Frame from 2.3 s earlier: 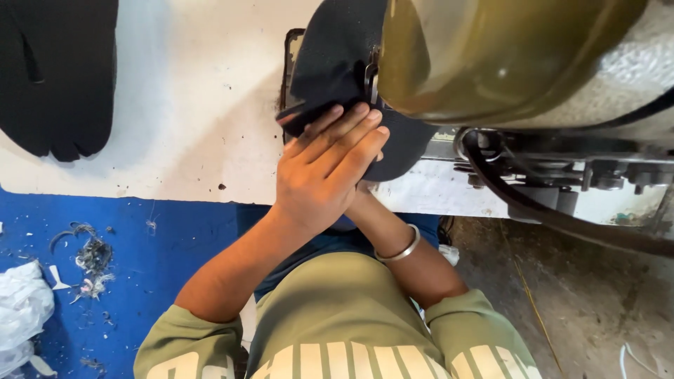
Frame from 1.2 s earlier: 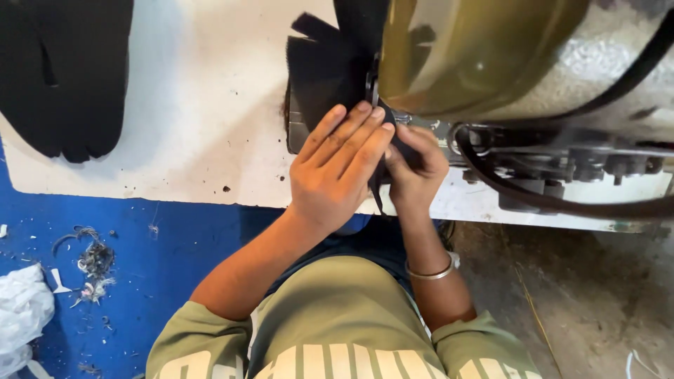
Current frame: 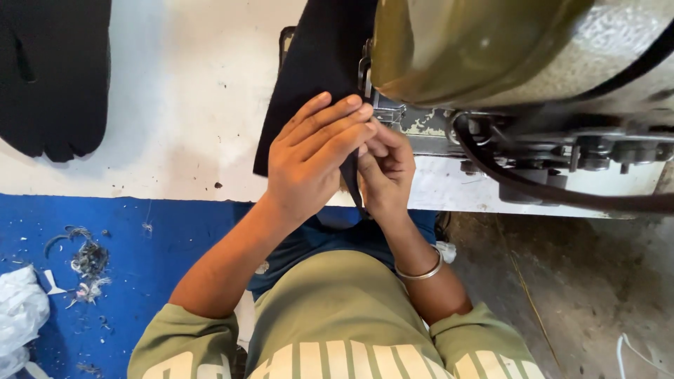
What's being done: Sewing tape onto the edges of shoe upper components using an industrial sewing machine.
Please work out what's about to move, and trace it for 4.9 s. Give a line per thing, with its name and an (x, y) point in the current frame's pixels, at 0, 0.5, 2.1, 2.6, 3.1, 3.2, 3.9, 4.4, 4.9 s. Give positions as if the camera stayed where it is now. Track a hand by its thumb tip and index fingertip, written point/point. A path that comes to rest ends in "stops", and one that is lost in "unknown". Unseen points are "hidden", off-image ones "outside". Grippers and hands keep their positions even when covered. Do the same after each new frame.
black shoe upper piece: (321, 63) (311, 68) (313, 81) stops
black shoe upper piece: (51, 76) (51, 76) (51, 76) (51, 76) (51, 76) (51, 76) (51, 76) (48, 62) (9, 80)
black tape strip: (353, 184) (354, 182) (360, 188) (360, 188) (360, 188) (360, 188) (345, 149) (399, 137) (388, 144)
left hand: (355, 133)/(368, 122) (363, 136)/(370, 125) (466, 329)/(445, 332) (471, 326)/(448, 323) (465, 313)/(442, 316) (458, 303)/(431, 308) (318, 234)/(325, 239) (59, 61)/outside outside
right hand: (360, 151)/(372, 123) (371, 130)/(392, 137) outside unknown

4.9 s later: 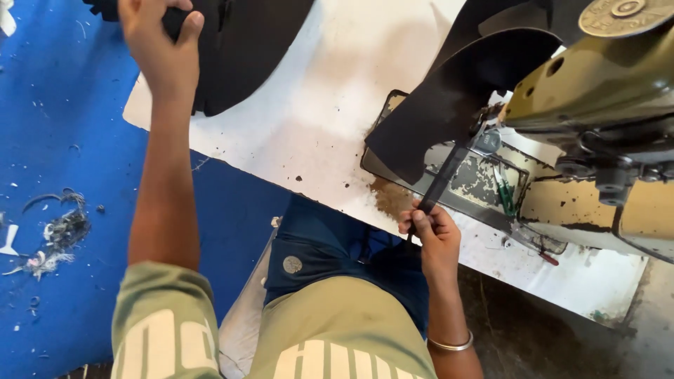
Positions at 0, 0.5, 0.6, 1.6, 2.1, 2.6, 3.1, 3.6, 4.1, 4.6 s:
black shoe upper piece: (232, 42) (353, 158) (414, 153) (442, 133) (466, 132) (424, 131) (434, 132) (444, 128) (443, 127) (442, 134)
black tape strip: (440, 184) (423, 195) (423, 203) (407, 213) (404, 213) (429, 213) (430, 222) (432, 207) (445, 207) (429, 217)
left hand: (196, 18)/(183, 6) (355, 196)/(355, 185) (392, 194)/(393, 175) (422, 171)/(418, 133) (428, 151)/(418, 119) (440, 187)/(454, 178) (435, 185)/(449, 176) (440, 182)/(455, 172) (453, 179)/(462, 166) (449, 178)/(461, 167)
right hand: (420, 211)/(415, 203) (402, 233)/(402, 222) (403, 247)/(403, 234) (385, 264)/(381, 243) (383, 264)/(380, 246) (454, 197)/(413, 196) (447, 215)/(453, 197) (450, 200)/(460, 180) (424, 201)/(436, 183) (386, 193)/(396, 171)

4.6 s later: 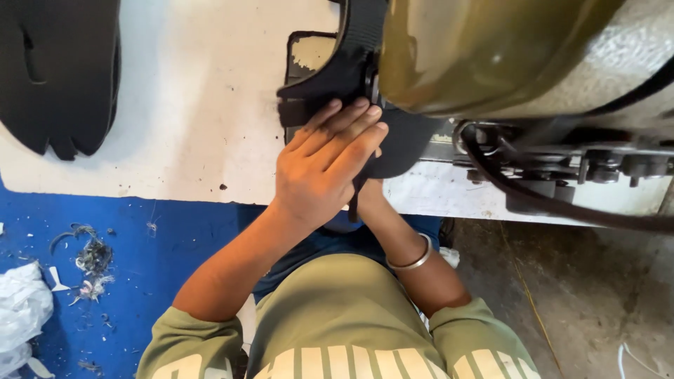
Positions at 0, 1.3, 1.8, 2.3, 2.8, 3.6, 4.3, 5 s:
black shoe upper piece: (348, 82) (330, 69) (322, 85) (325, 69) (328, 75) (316, 87) (309, 94) (309, 94)
black tape strip: (355, 200) (377, 186) (362, 185) (353, 175) (351, 180) (349, 202) (345, 204) (398, 144)
left hand: (372, 141)/(381, 123) (378, 138)/(382, 116) (371, 145)/(379, 124) (363, 137)/(383, 118) (375, 143)/(384, 128) (370, 137)/(373, 132) (365, 165)/(376, 158) (223, 144)/(216, 129)
right hand: (338, 157)/(339, 129) (383, 145)/(402, 120) (370, 162)/(373, 139) (366, 144)/(383, 126) (351, 198)/(355, 183) (344, 259)/(337, 251) (330, 241)/(324, 234) (392, 154)/(380, 146)

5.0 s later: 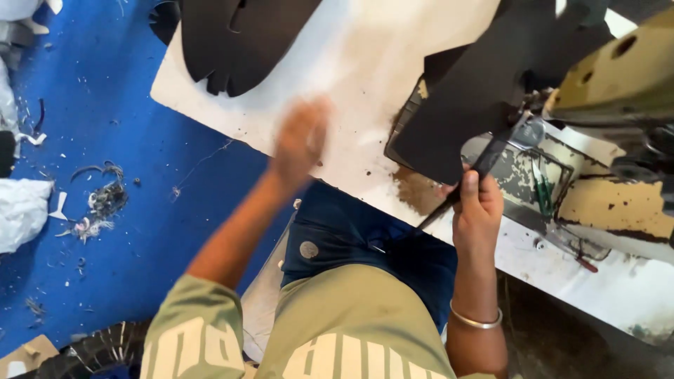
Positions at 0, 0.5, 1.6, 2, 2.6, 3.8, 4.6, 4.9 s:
black shoe upper piece: (240, 26) (249, 26) (308, 174) (367, 159) (458, 101) (471, 92) (465, 106) (469, 97)
black tape strip: (479, 168) (476, 156) (460, 166) (456, 186) (446, 197) (471, 194) (461, 191) (459, 182)
left hand: (324, 125)/(326, 111) (280, 68)/(245, 33) (284, 178)/(278, 144) (386, 195)/(383, 180) (458, 151)/(458, 114) (482, 167)/(493, 152) (474, 157)/(484, 147) (472, 153)/(489, 143)
right hand: (472, 176)/(460, 167) (458, 174)/(440, 172) (440, 197)/(424, 191) (442, 231)/(422, 224) (429, 253)/(407, 247) (485, 193)/(467, 185) (460, 198)/(468, 179) (469, 187)/(474, 171)

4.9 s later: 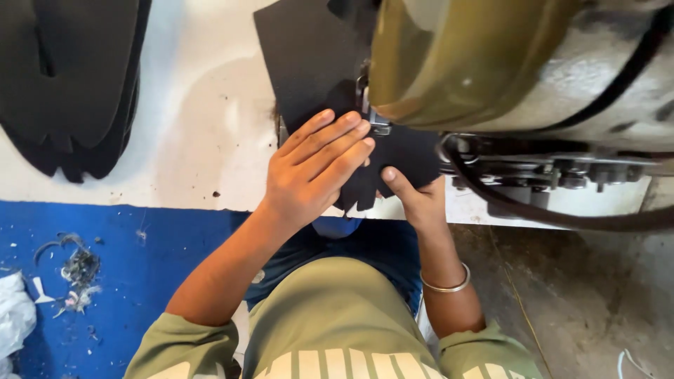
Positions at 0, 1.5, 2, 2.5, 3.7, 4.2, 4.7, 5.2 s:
black shoe upper piece: (332, 89) (335, 90) (333, 81) (330, 86) (322, 83) (313, 87) (299, 86) (312, 60)
black tape strip: (351, 195) (349, 203) (324, 195) (353, 195) (345, 189) (345, 192) (344, 194) (336, 176)
left hand: (358, 154)/(368, 140) (365, 155)/(379, 137) (341, 153)/(351, 134) (366, 151)/(365, 138) (364, 150)/(371, 129) (356, 149)/(366, 136) (360, 154)/(366, 137) (358, 133)/(356, 135)
right hand: (388, 171)/(389, 149) (316, 183)/(314, 162) (365, 245)/(348, 228) (391, 144)/(401, 123) (363, 167)/(364, 151) (354, 164)/(348, 148) (360, 146)/(350, 135) (402, 123)/(397, 122)

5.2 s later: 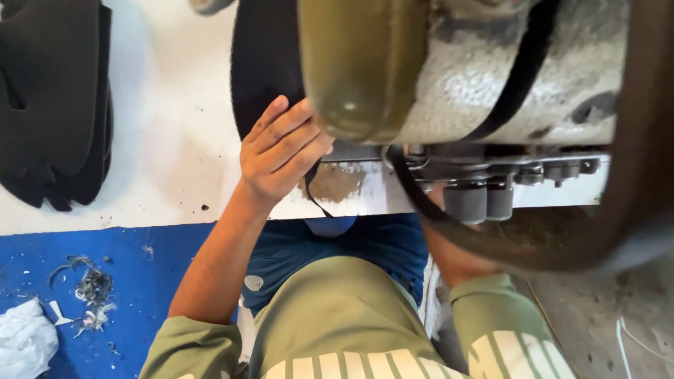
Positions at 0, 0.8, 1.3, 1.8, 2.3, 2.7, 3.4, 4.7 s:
black shoe upper piece: (266, 68) (243, 167) stops
black shoe upper piece: (44, 100) (44, 100) (44, 100) (44, 100) (44, 100) (44, 100) (44, 100) (68, 98)
black tape strip: (311, 181) (297, 229) (256, 285) outside (366, 227) (351, 166) (340, 179) (344, 164)
left hand: (329, 135)/(326, 137) (271, 274)/(267, 272) (67, 309)/(42, 297) outside (319, 247)/(318, 233) (318, 174)/(318, 160) (350, 260)/(334, 224) (99, 110)/(34, 98)
right hand: (388, 114)/(383, 114) (307, 299)/(281, 280) (629, 285)/(520, 245) (460, 306)/(429, 279) (378, 234)/(369, 220) (342, 229)/(349, 223) (348, 241)/(343, 213) (343, 165)/(329, 157)

